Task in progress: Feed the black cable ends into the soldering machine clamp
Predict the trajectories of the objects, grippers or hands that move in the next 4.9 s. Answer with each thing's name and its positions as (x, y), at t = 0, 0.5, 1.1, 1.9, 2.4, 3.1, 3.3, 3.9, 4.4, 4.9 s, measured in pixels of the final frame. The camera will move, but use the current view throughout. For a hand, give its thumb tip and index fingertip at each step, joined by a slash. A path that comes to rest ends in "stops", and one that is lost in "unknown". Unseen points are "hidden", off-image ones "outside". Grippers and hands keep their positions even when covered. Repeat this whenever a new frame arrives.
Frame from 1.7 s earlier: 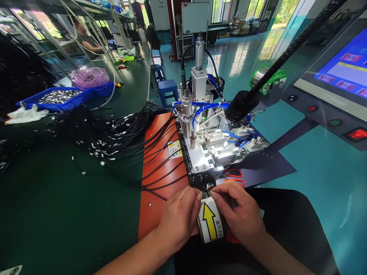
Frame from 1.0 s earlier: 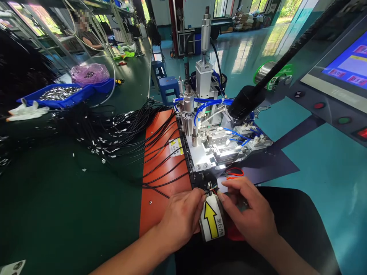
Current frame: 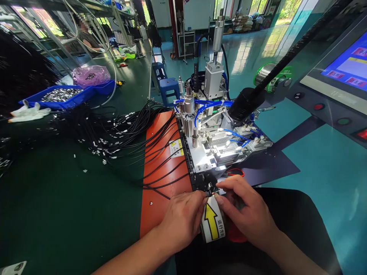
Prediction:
black cable with stripped end: (209, 195) (209, 194) (209, 195) (209, 195) (209, 196) (208, 194) (209, 195) (208, 195) (208, 194) (206, 187)
left hand: (204, 202)/(206, 210) (203, 203)/(205, 209) (203, 202)/(206, 209) (203, 203)/(206, 209) (203, 203)/(207, 208) (204, 202)/(202, 212) (203, 202)/(203, 210) (203, 201)/(202, 211) (203, 201)/(201, 211) (198, 196)/(205, 189)
right hand: (220, 196)/(217, 188) (220, 188)/(218, 190) (217, 193)/(214, 192) (217, 193)/(215, 194) (216, 193)/(220, 199) (217, 193)/(215, 197) (224, 186)/(220, 190) (219, 189)/(217, 193) (216, 187)/(219, 197) (215, 180)/(217, 190)

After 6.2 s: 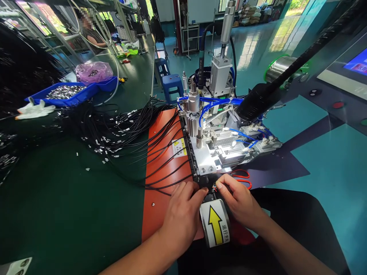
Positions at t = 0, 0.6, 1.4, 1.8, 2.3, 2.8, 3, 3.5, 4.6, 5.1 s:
black cable with stripped end: (209, 189) (210, 190) (210, 189) (210, 188) (210, 188) (209, 187) (207, 186) (207, 187) (188, 176) (188, 176)
small bunch of black cables with metal plugs: hidden hidden hidden hidden hidden hidden hidden hidden (165, 108) (141, 73)
left hand: (199, 198)/(208, 191) (200, 198)/(207, 192) (200, 197)/(208, 192) (202, 196)/(209, 193) (201, 195)/(208, 193) (197, 193)/(205, 194) (196, 194)/(203, 196) (195, 196)/(202, 196) (180, 111)/(177, 107) (159, 94)/(161, 100)
right hand: (218, 182)/(220, 192) (215, 192)/(217, 200) (220, 186)/(220, 192) (220, 186)/(215, 187) (220, 185)/(219, 191) stops

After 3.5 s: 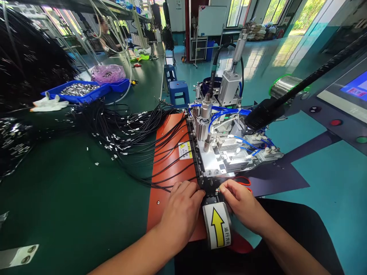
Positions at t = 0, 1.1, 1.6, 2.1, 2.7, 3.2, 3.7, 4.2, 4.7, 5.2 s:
black cable with stripped end: (210, 190) (194, 178) stops
small bunch of black cables with metal plugs: hidden (174, 112) (160, 81) (207, 229) (209, 228) (204, 237) (203, 235) (202, 236) (202, 232) (205, 229)
left hand: (199, 198)/(206, 198) (188, 116)/(185, 112) (175, 100)/(174, 105) (214, 244)/(216, 238) (220, 215)/(212, 228) (212, 215)/(203, 231) (212, 211)/(209, 219) (209, 229)/(211, 231) (209, 222)/(210, 226) (208, 218)/(210, 222)

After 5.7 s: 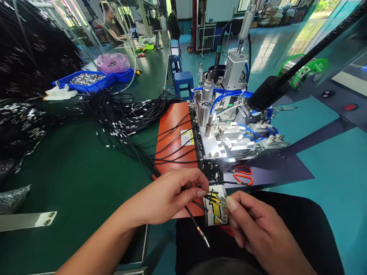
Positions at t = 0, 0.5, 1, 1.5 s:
left hand: (204, 192)/(207, 195) (208, 199)/(209, 194) (206, 198)/(208, 194) (205, 195)/(209, 192)
right hand: (227, 198)/(235, 228) (224, 216)/(225, 233) (220, 207)/(226, 235) (214, 222)/(210, 244)

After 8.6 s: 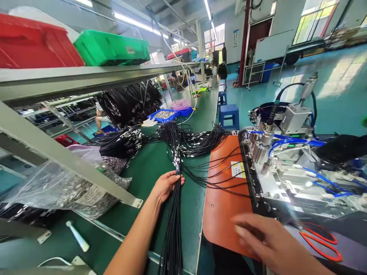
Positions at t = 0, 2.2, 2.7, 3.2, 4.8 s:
large bundle of black cables: (177, 187) (172, 182) (172, 180) (169, 180) (168, 180)
thin rubber band: (178, 173) (169, 165) (171, 165) (164, 169) (177, 149)
left hand: (179, 171)/(179, 171) (170, 164)/(172, 164) (168, 164)/(169, 162) (167, 162)/(169, 161) (157, 163)/(160, 162)

